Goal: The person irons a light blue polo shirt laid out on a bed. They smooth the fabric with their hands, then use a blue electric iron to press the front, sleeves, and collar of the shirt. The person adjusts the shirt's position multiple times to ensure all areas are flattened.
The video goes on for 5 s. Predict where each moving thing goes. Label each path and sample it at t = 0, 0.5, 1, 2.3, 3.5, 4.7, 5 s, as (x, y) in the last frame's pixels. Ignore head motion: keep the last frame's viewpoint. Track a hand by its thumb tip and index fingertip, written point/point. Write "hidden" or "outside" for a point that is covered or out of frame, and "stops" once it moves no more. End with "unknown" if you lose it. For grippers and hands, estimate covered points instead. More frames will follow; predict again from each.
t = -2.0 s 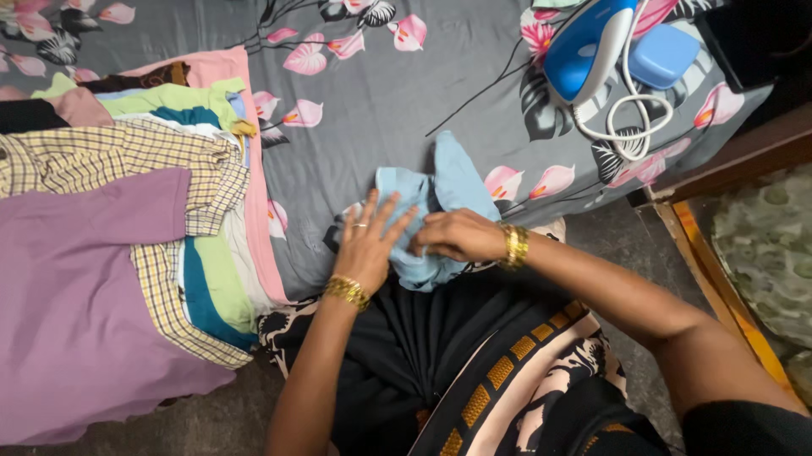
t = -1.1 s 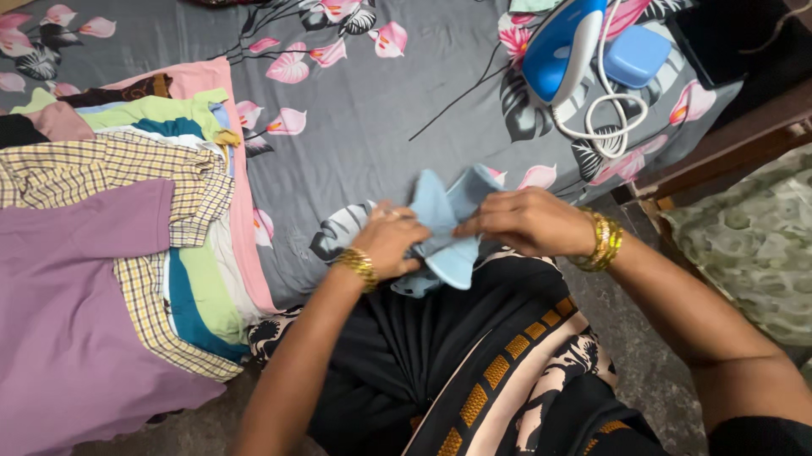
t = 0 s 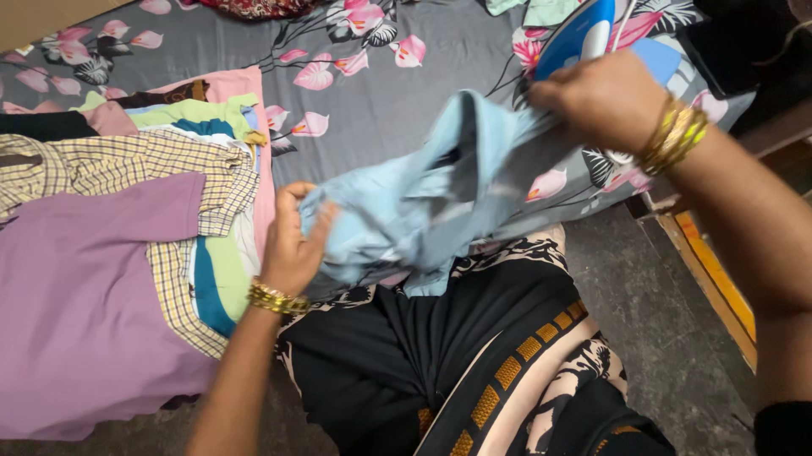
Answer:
light blue polo shirt: (425, 203) (436, 160) (397, 179) (413, 202) (420, 203) (411, 183) (411, 175)
left hand: (330, 214)/(313, 191) (164, 226)/(175, 190) (85, 218)/(91, 192) (223, 159)/(192, 148) (352, 306)/(335, 313) (294, 178)/(284, 190) (277, 170)/(245, 173)
right hand: (546, 130)/(541, 99) outside/(710, 4) outside unknown

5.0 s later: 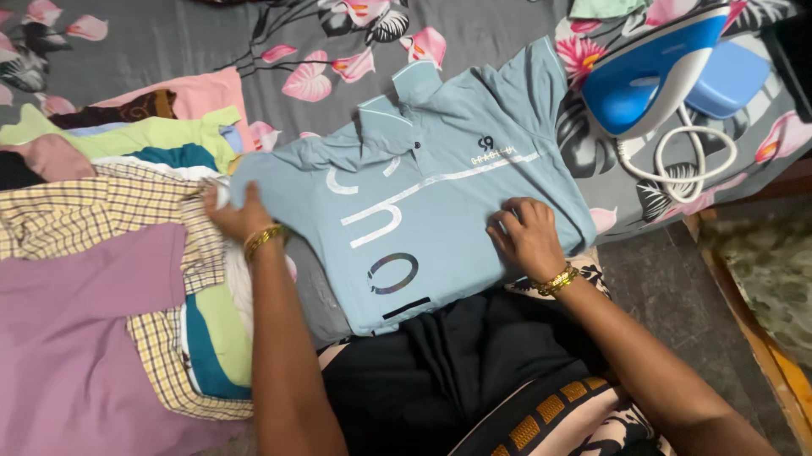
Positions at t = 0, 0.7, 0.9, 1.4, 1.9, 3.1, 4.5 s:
light blue polo shirt: (431, 203) (433, 198) (432, 198) (427, 196) (428, 195) (426, 185) (436, 176)
left hand: (258, 184)/(218, 190) (371, 151)/(355, 129) (375, 143)/(355, 124) (343, 98)/(319, 84) (414, 73)/(385, 68) (517, 73)/(528, 43) (546, 74)/(534, 67)
right hand: (491, 230)/(496, 218) (483, 217)/(488, 208) (481, 216)/(487, 207) (483, 216)/(488, 204) (485, 215)/(489, 203) (642, 52)/(662, 45) (581, 79)/(599, 79)

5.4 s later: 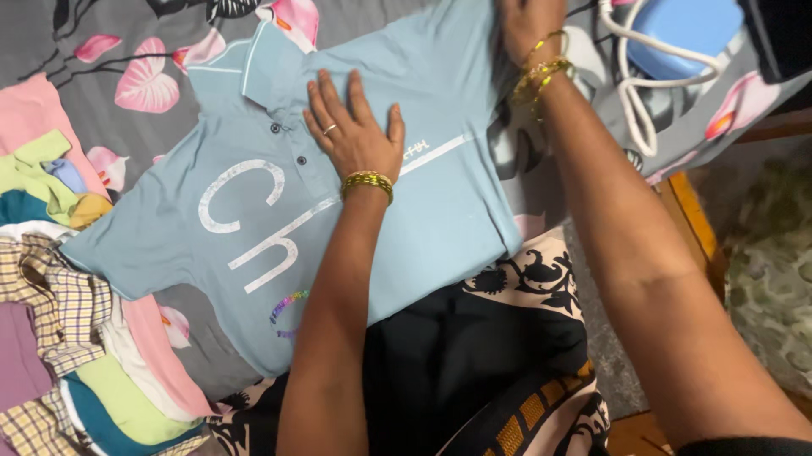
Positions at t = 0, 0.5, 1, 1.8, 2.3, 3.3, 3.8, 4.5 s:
light blue polo shirt: (336, 209) (329, 210) (332, 214) (349, 194) (358, 204) (367, 198) (363, 196) (358, 195)
left hand: (395, 107)/(354, 73) (409, 99)/(382, 42) (406, 90)/(376, 28) (281, 123)/(260, 120) (300, 86)/(278, 90) (326, 147)/(319, 137) (338, 171)/(319, 131) (175, 194)/(123, 182)

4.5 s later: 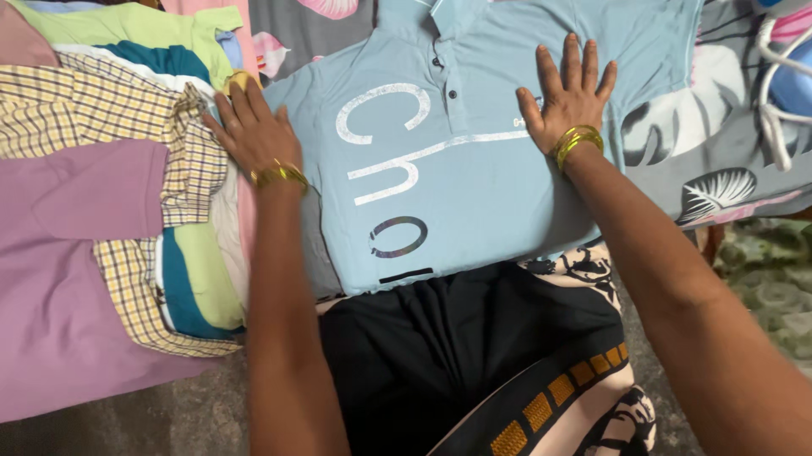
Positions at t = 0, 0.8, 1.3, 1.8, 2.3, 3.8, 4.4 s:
light blue polo shirt: (459, 152) (459, 162) (461, 165) (461, 163) (460, 166) (478, 192) (457, 182)
left hand: (289, 108)/(251, 81) (259, 76)/(242, 51) (346, 58)/(342, 42) (374, 55)/(365, 52) (356, 31)/(342, 27) (367, 272)/(334, 247) (347, 294)/(335, 297)
right hand: (521, 93)/(543, 47) (525, 95)/(544, 47) (526, 100)/(546, 51) (526, 97)/(544, 50) (528, 98)/(548, 50) (634, 206)/(664, 165) (608, 261)/(621, 257)

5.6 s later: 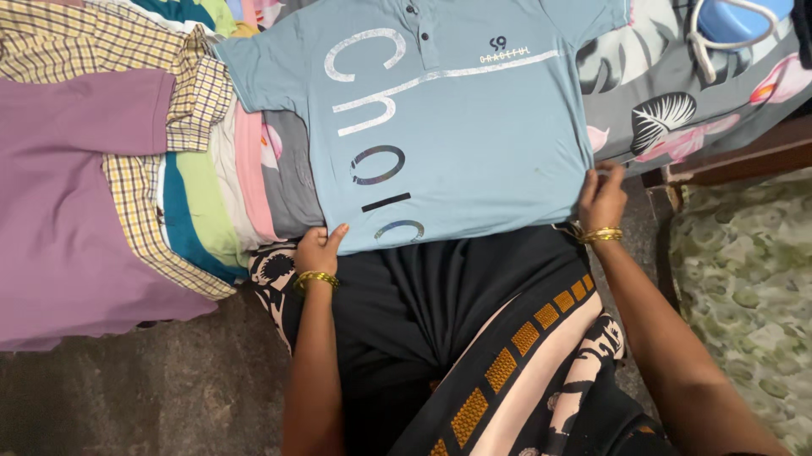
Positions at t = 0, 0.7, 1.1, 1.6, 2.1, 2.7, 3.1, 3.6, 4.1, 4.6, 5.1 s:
light blue polo shirt: (441, 108) (444, 79) (444, 81) (437, 88) (441, 68) (440, 62) (444, 69) stops
blue and white electric iron: hidden hidden hidden hidden hidden hidden outside outside (468, 124) (429, 95) (457, 136)
left hand: (345, 229)/(333, 238) (307, 95)/(306, 117) (293, 92)/(291, 112) (303, 102)/(283, 107) (384, 122)/(335, 91) (369, 129)/(320, 99) (368, 130)/(318, 99) (363, 134)/(312, 104) (362, 133)/(310, 104) (372, 162)/(326, 130) (365, 153)/(363, 145)
right hand: (593, 170)/(603, 166) (432, 136)/(433, 95) (432, 138)/(433, 96) (429, 145)/(431, 103) (531, 95)/(551, 52) outside outside outside (459, 111)/(481, 100) (413, 68)/(440, 63) (445, 124)/(469, 110)

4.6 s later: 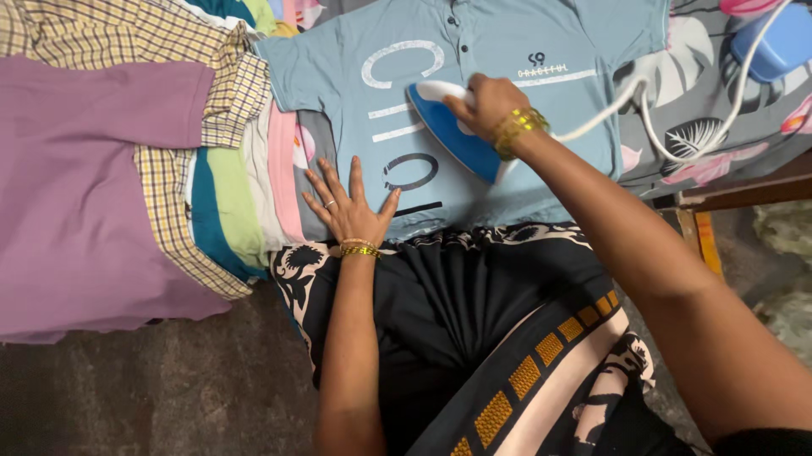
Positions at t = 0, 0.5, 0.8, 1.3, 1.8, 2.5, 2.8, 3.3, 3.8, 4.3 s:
blue and white electric iron: (459, 129) (485, 171) (459, 151) stops
left hand: (398, 191)/(355, 156) (391, 182)/(390, 173) (387, 188)/(387, 181) (394, 180)/(388, 170) (394, 170)/(389, 171) (399, 176)/(393, 176) (392, 171)/(389, 173) (370, 172)/(370, 174) (399, 190)/(396, 188) (378, 179)/(375, 179)
right hand: (447, 103)/(472, 99) (475, 159)/(499, 146) (448, 130)/(473, 122) stops

